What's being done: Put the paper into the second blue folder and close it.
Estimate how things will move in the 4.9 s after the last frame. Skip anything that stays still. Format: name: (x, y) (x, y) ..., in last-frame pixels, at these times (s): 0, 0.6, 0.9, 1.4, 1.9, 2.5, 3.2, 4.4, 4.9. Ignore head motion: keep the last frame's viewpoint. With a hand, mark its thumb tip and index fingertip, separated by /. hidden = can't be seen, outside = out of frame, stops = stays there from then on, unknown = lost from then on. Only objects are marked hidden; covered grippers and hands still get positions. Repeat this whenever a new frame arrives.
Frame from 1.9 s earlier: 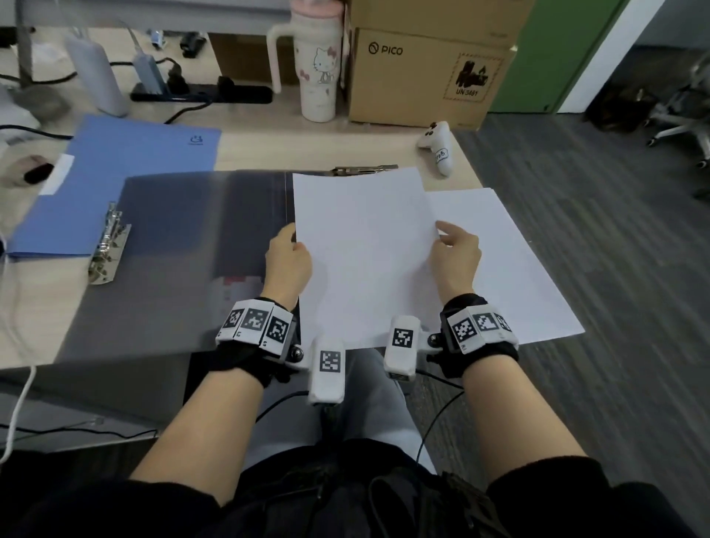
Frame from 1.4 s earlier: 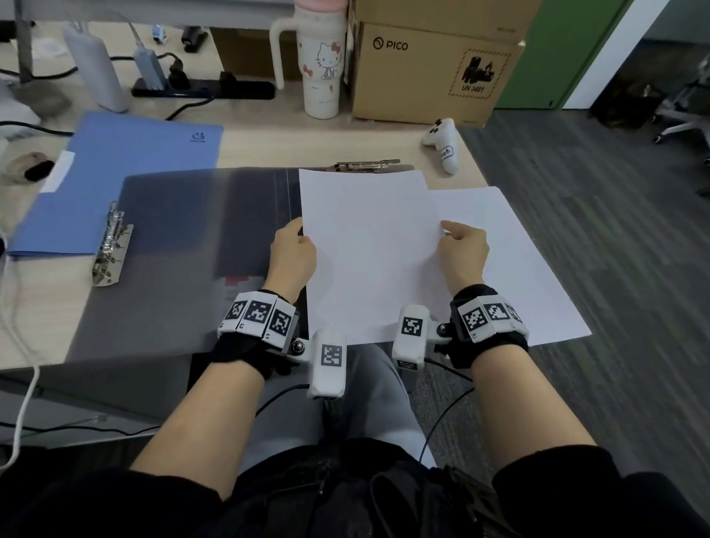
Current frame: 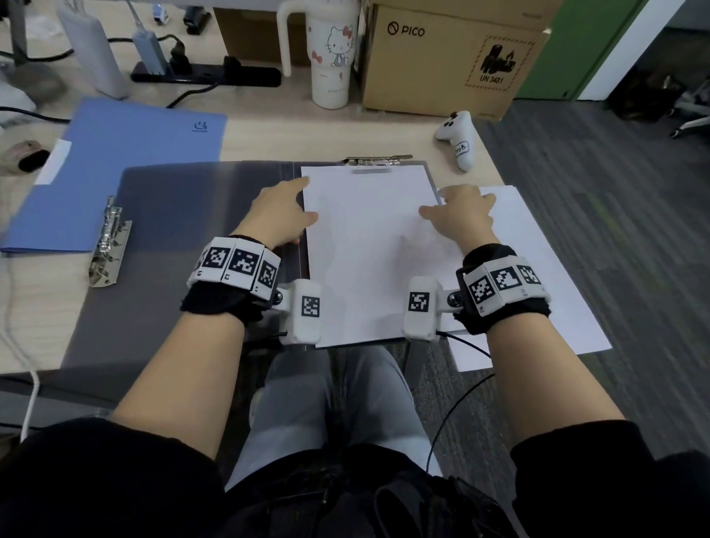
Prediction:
left hand: (312, 212)/(309, 179) (354, 220)/(345, 189) (355, 219)/(346, 187) (350, 154)/(345, 148) (349, 138)/(352, 137) (330, 162)/(335, 162) (350, 167)/(335, 156) (501, 294)/(503, 283) (522, 274)/(517, 274)
right hand: (427, 205)/(434, 194) (387, 185)/(391, 186) (372, 185)/(398, 163) (363, 185)/(372, 155) (364, 186)/(371, 156) (364, 188)/(370, 157) (380, 187)/(385, 169) (539, 293)/(551, 293) (574, 263)/(559, 256)

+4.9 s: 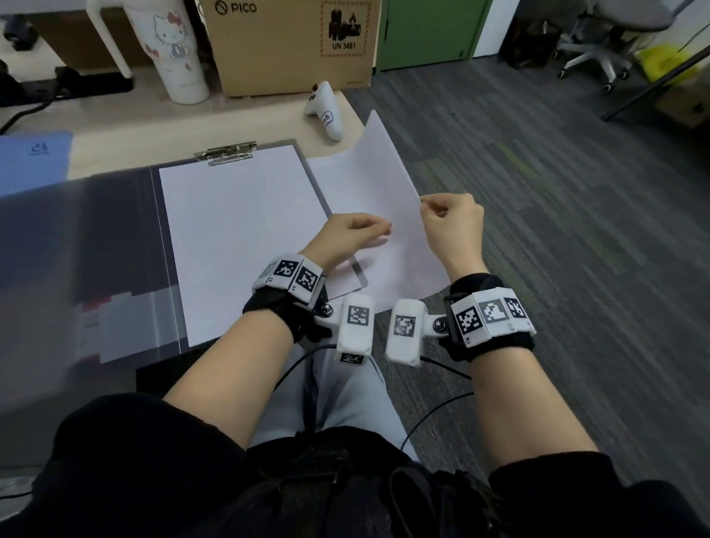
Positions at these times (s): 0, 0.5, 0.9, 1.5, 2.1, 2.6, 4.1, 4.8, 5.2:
white paper sheets: (383, 211) (365, 198) (363, 196) (363, 198) (360, 198) (359, 200) (358, 196) (340, 83) (236, 104)
stack of white paper: (386, 216) (379, 220) (378, 221) (387, 223) (399, 227) stops
left hand: (386, 225)/(388, 228) (389, 209)/(396, 215) (391, 205)/(397, 215) (394, 209)/(399, 214) (384, 219)/(389, 223) (392, 203)/(399, 217) (383, 207)/(383, 223) (265, 122)/(274, 125) (161, 191)/(156, 163)
right hand: (427, 204)/(418, 201) (377, 220)/(388, 207) (385, 207)/(389, 203) (398, 205)/(392, 203) (385, 223)/(397, 205) (393, 209)/(383, 214) (370, 234)/(395, 192) (406, 145)/(403, 108) (275, 185)/(278, 171)

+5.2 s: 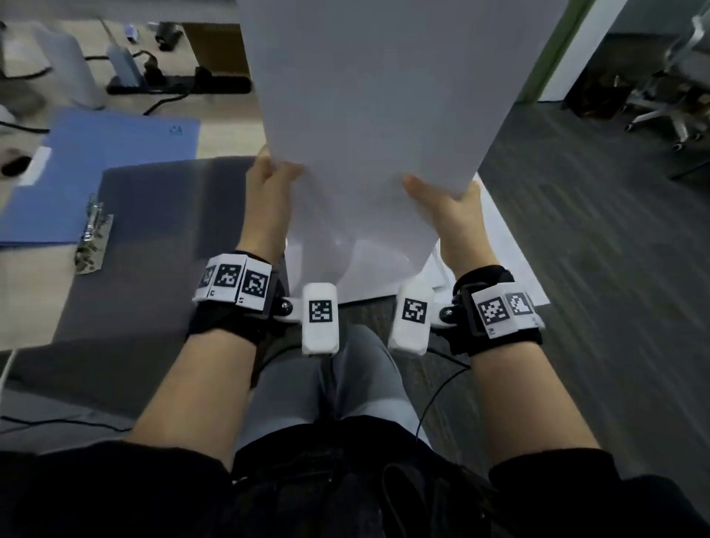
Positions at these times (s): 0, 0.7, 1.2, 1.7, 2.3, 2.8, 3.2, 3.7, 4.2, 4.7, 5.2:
white paper sheets: (383, 111) (220, 179) (172, 233) (166, 237) (168, 242) (184, 239) (181, 238) (180, 239) (181, 239) (181, 239) (147, 221)
gray folder with label: (211, 238) (211, 238) (211, 238) (211, 238) (211, 238) (211, 238) (211, 238) (211, 238) (211, 238) (211, 238) (285, 210)
left hand: (305, 173)/(307, 150) (123, 206)/(147, 191) (62, 283)/(94, 269) (73, 288)/(82, 259) (79, 285)/(91, 261) (101, 235)/(103, 222) (50, 205)/(71, 237) (69, 248)/(57, 262) (96, 255)/(74, 264) (73, 258)/(74, 259) (12, 220)/(30, 200)
right hand: (402, 181)/(408, 170) (270, 181)/(270, 178) (232, 224)/(237, 226) (216, 231)/(223, 225) (193, 246)/(248, 186) (192, 249)/(245, 209) (192, 250)/(245, 207) (191, 250)/(246, 208) (192, 251)/(245, 205) (190, 251)/(244, 206) (143, 256)/(206, 222)

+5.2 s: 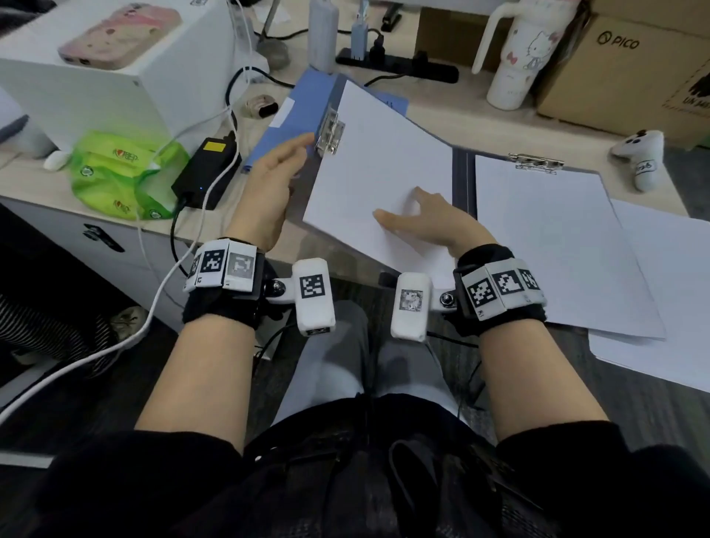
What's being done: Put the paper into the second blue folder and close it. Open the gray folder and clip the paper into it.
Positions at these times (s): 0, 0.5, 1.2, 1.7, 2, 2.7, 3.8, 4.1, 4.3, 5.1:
white paper sheets: (383, 183) (481, 164) outside hidden hidden hidden hidden hidden hidden hidden
gray folder with label: (461, 205) (513, 234) (660, 234) (625, 251) (612, 238) (471, 181) (332, 115) (334, 115) (335, 113) (349, 122)
left hand: (303, 155)/(312, 141) (461, 145)/(471, 135) (552, 243)/(551, 215) (524, 248)/(480, 230) (503, 232)/(468, 211) (375, 193)/(358, 178) (261, 146)/(279, 137) (260, 149)/(276, 137) (262, 144)/(275, 134) (385, 171)/(395, 166)
right hand: (372, 212)/(413, 197) (478, 169)/(457, 168) outside (665, 316)/(660, 314) (650, 297)/(668, 313) (498, 216)/(508, 216) (370, 157)/(381, 161) (370, 153)/(388, 153) (366, 152)/(388, 148) (423, 159)/(423, 156)

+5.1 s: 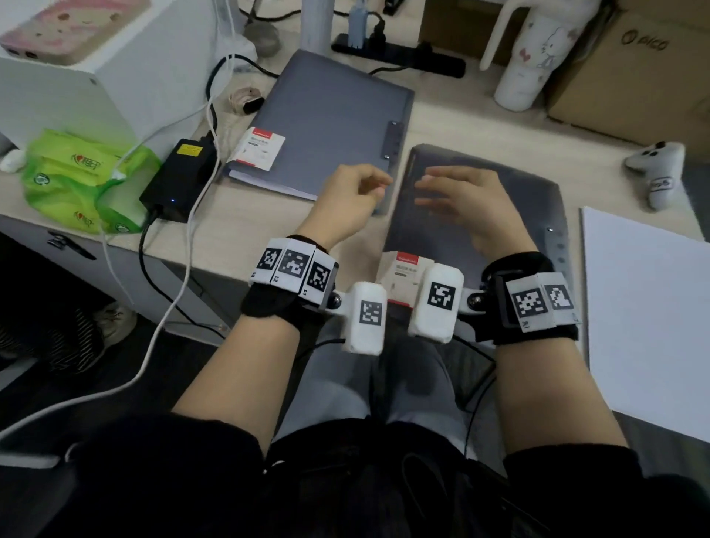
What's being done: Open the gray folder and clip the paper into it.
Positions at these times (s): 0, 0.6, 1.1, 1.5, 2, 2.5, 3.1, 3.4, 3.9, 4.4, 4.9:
translucent gray folder: (477, 238) (485, 250) (517, 245) (517, 233) (429, 238) (398, 222) (396, 238) (404, 233) (413, 235) stops
left hand: (377, 188)/(389, 181) (447, 246)/(443, 221) (461, 238)/(434, 221) (458, 218)/(436, 217) (400, 188)/(433, 213) (157, 142)/(268, 136) (195, 215)/(203, 202) (225, 194)/(235, 199) (230, 196)/(246, 197) (237, 156)/(245, 184) (255, 117)/(264, 130)
right hand: (421, 178)/(421, 173) (554, 271)/(580, 260) (639, 279)/(650, 241) (652, 178)/(677, 144) (434, 117)/(439, 86) (279, 172)/(294, 147) (299, 201)/(332, 160) (304, 225)/(353, 171) (300, 235)/(350, 177) stops

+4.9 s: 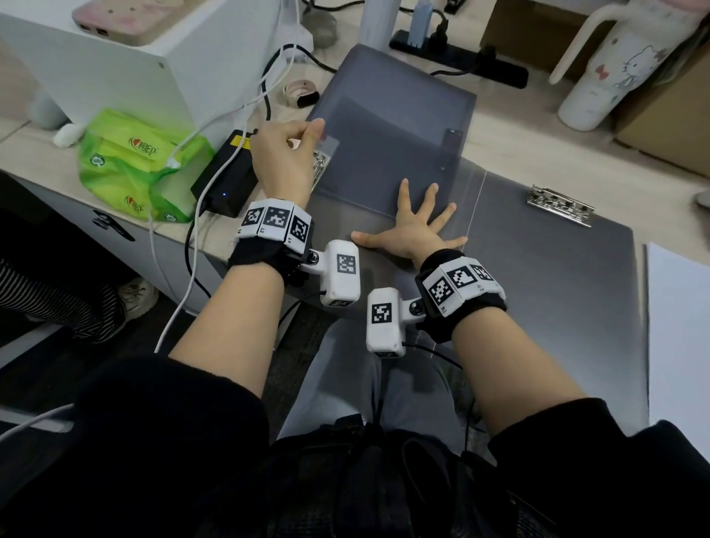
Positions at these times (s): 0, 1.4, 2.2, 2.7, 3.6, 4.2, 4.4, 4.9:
translucent gray folder: (464, 253) (449, 263) stops
left hand: (319, 116)/(324, 130) (537, 204)/(533, 208) (526, 186)/(528, 189) (531, 186)/(535, 187) (630, 182)/(597, 179) (654, 302)/(658, 303) (709, 354)/outside outside
right hand: (347, 241)/(403, 185) (527, 251)/(595, 215) (525, 251)/(594, 216) (525, 252)/(596, 218) (573, 244)/(589, 229) (692, 325)/(678, 311) outside outside

